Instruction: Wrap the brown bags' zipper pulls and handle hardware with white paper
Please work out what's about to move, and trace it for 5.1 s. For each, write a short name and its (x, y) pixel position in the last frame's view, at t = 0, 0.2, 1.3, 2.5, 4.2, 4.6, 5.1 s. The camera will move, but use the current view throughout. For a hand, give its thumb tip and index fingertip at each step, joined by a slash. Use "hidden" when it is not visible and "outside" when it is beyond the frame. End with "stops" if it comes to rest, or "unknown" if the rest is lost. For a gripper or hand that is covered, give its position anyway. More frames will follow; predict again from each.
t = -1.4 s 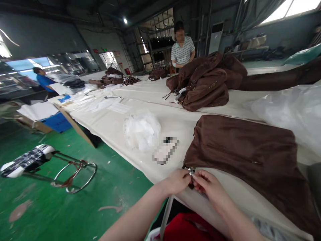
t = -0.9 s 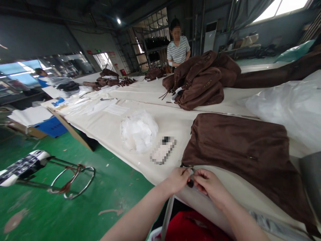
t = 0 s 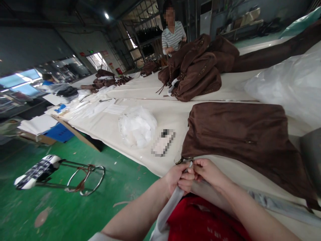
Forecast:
long white paper strip: (171, 204) (173, 205) (177, 206) (182, 196) hidden hidden hidden
left hand: (192, 165)/(189, 173) (193, 164)/(193, 175) (191, 165)/(191, 172) (198, 164)/(198, 172) unknown
right hand: (189, 168)/(191, 172) (189, 167)/(191, 171) (194, 166)/(196, 174) (196, 158)/(197, 167) unknown

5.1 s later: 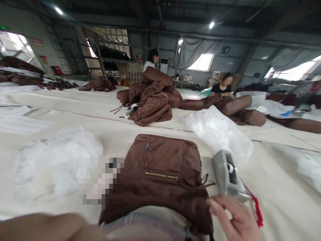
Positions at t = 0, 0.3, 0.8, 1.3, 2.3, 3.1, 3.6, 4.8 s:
white paper strip: hidden hidden hidden (191, 200) outside (137, 240) (140, 237) (154, 207)
right hand: (221, 195)/(216, 196) (238, 149)/(236, 147) (232, 150)/(232, 153) (199, 206)/(197, 212) (176, 198)/(173, 195) (164, 202)/(161, 201) (166, 194)/(170, 207) (181, 189)/(176, 176)

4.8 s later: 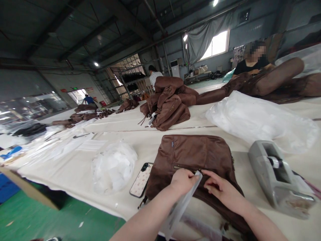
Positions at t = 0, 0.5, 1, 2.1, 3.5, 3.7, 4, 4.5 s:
white paper strip: (183, 203) (188, 198) (201, 175) (183, 213) (182, 215) (184, 215) (184, 218) (185, 220)
left hand: (198, 176)/(195, 184) (200, 175)/(199, 180) (197, 176)/(199, 177) (198, 178)/(201, 185) (200, 175)/(199, 185) (199, 177)/(200, 186) (197, 182)/(201, 187) (198, 184)/(201, 189)
right hand: (208, 187)/(201, 173) (207, 181)/(204, 174) (200, 175)/(200, 182) (210, 178)/(211, 182) (316, 226)/(319, 235) unknown

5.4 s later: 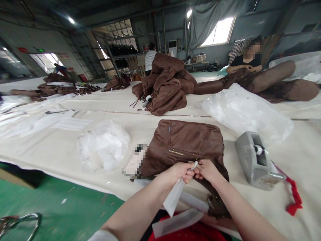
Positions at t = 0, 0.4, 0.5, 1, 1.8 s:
white paper strip: (176, 194) (187, 200) (187, 201) (181, 204) (198, 186)
left hand: (197, 162)/(196, 174) (192, 169)/(193, 170) (191, 171)/(192, 169) (194, 165)/(195, 170) (163, 144)/(164, 151)
right hand: (191, 166)/(195, 171) (198, 156)/(196, 169) (198, 156)/(196, 170) (194, 162)/(197, 170) (217, 159)/(225, 154)

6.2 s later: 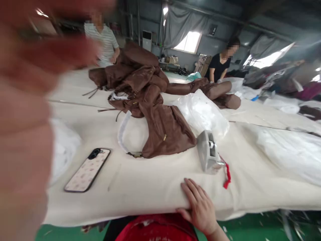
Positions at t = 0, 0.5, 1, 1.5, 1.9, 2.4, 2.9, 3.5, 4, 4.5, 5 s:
brown shoulder bag: (167, 131) (167, 131) (167, 131) (168, 133) (164, 156) (167, 152) (167, 152) (167, 152) (162, 144) (163, 147) (158, 151)
small white paper square: hidden hidden hidden hidden hidden hidden (195, 164) (166, 167) stops
right hand: (182, 211)/(184, 186) (183, 203)/(184, 186) (180, 186)/(179, 173) (173, 157)/(168, 156) (209, 186)/(201, 179) (220, 157)/(218, 157) (197, 168)/(201, 167) (182, 167)/(182, 168) (175, 167)/(174, 164) (173, 164)/(171, 163) (175, 169)/(173, 171)

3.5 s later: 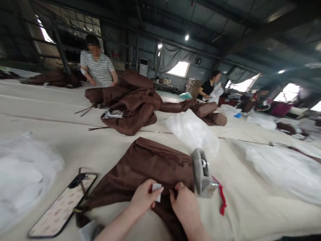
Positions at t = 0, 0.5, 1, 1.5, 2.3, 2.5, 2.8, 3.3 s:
brown shoulder bag: (153, 174) (152, 166) (153, 170) (148, 174) stops
right hand: (174, 190)/(174, 192) (167, 190)/(166, 187) (164, 187)/(162, 186) (166, 193)/(165, 196) (167, 189)/(165, 197) (163, 186)/(162, 194) (160, 184)/(160, 189) (163, 183)/(162, 191)

